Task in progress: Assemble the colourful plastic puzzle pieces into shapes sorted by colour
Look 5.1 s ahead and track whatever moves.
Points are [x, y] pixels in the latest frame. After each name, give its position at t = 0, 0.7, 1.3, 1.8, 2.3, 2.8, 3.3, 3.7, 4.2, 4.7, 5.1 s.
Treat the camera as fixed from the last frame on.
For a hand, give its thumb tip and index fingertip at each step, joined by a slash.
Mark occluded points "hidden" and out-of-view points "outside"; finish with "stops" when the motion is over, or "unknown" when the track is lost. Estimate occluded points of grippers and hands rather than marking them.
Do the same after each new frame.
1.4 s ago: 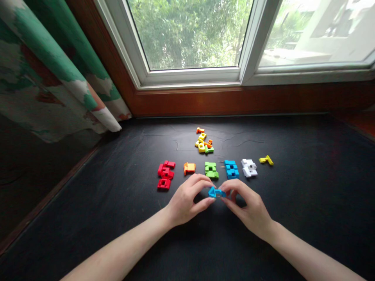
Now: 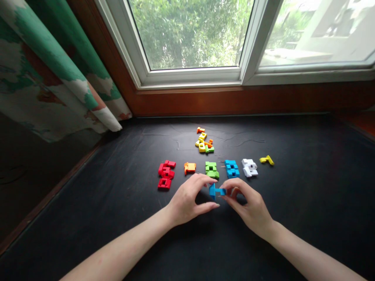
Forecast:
blue T-shaped puzzle piece: [216, 192] [216, 190] [216, 189] [217, 190] [219, 197] [218, 200] [218, 197] [219, 192] stops
left hand: [217, 205]/[217, 183] [212, 197]/[218, 181] [207, 191]/[216, 180] [208, 191]/[216, 183] [212, 196]/[218, 191] [214, 199]/[217, 196] [212, 196]/[214, 191] [219, 207]/[211, 194] [214, 196]/[214, 193] [213, 194]/[214, 191] [213, 193]/[214, 189]
right hand: [225, 195]/[224, 193] [223, 196]/[223, 193] [223, 196]/[223, 195] [225, 192]/[224, 193] [224, 195]/[223, 194] [222, 199]/[223, 196] [223, 198]/[223, 193] [225, 192]/[226, 189] [225, 193]/[223, 183] [224, 194]/[222, 186] [223, 196]/[220, 187]

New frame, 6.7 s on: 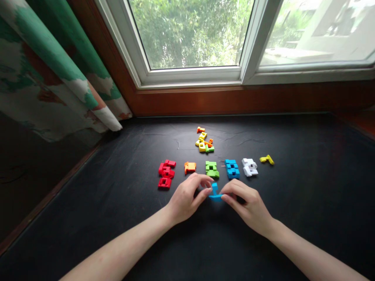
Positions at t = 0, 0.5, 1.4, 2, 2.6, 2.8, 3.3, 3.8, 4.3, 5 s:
blue T-shaped puzzle piece: [215, 194] [216, 189] [216, 194] [233, 185] stops
yellow puzzle piece with square hole: [202, 147] [202, 147] [202, 147] [202, 147] [202, 147] [202, 147] [202, 147] [202, 147] [202, 146] [219, 199]
left hand: [209, 188]/[212, 183] [214, 195]/[212, 193] [211, 194]/[213, 195] [211, 192]/[214, 193] [221, 213]/[221, 207] [221, 213]/[221, 207] [211, 191]/[216, 188] [203, 151]/[202, 144] [201, 149]/[201, 143] [216, 205]/[224, 191]
right hand: [222, 195]/[222, 200] [225, 193]/[220, 195] [224, 192]/[222, 187] [242, 182]/[240, 182] [241, 185]/[241, 184] [242, 185]/[242, 183] [236, 193]/[230, 195] [223, 213]/[217, 218] [227, 210]/[222, 216] [225, 198]/[227, 196]

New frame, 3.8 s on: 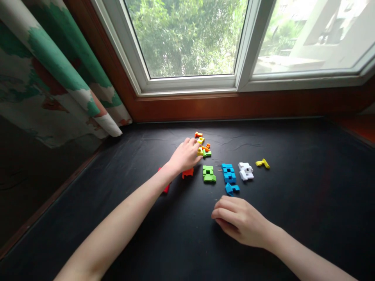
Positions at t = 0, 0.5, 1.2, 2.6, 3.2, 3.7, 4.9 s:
yellow puzzle piece with square hole: [199, 152] [198, 151] [213, 202] [215, 199] [216, 197] [212, 198] [213, 202]
left hand: [201, 156]/[200, 149] [199, 154]/[199, 148] [212, 209]/[219, 195] [212, 206]/[218, 194] [214, 205]/[214, 192] [211, 199]/[214, 191] [214, 202]/[207, 191]
right hand: [218, 217]/[213, 222] [222, 214]/[218, 220] [221, 202]/[223, 200] [222, 203]/[219, 195] [221, 201]/[223, 197] [221, 205]/[221, 201] [220, 207]/[215, 196]

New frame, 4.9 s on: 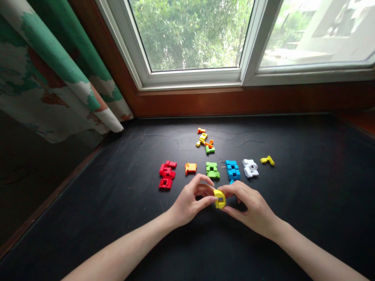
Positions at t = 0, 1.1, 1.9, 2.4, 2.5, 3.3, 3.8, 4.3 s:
left hand: [219, 199]/[211, 187] [220, 200]/[213, 189] [221, 205]/[215, 193] [220, 202]/[216, 193] [219, 200]/[216, 192] [218, 198]/[216, 189] stops
right hand: [225, 203]/[219, 193] [225, 203]/[219, 190] [228, 198]/[225, 193] [228, 199]/[225, 193] [228, 199]/[225, 193] [227, 201]/[225, 195] [225, 205]/[226, 199] [228, 202]/[226, 200]

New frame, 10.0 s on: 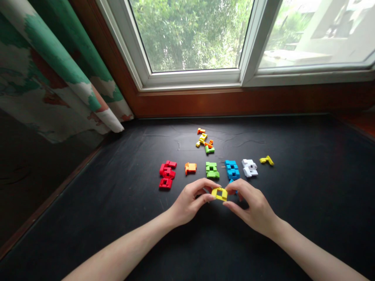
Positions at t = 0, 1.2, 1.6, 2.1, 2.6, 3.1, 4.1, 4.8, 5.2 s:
left hand: [217, 196]/[220, 189] [216, 195]/[220, 188] [217, 195]/[218, 188] [218, 200]/[221, 189] [221, 203]/[219, 190] [221, 200]/[214, 193] [220, 199]/[217, 191] [222, 207]/[219, 194] [221, 205]/[218, 194]
right hand: [226, 199]/[226, 193] [225, 201]/[225, 196] [224, 202]/[227, 198] [223, 204]/[230, 200] [224, 202]/[228, 202] [226, 202]/[224, 198] [227, 197]/[226, 197] [229, 195]/[229, 198] [228, 195]/[226, 193]

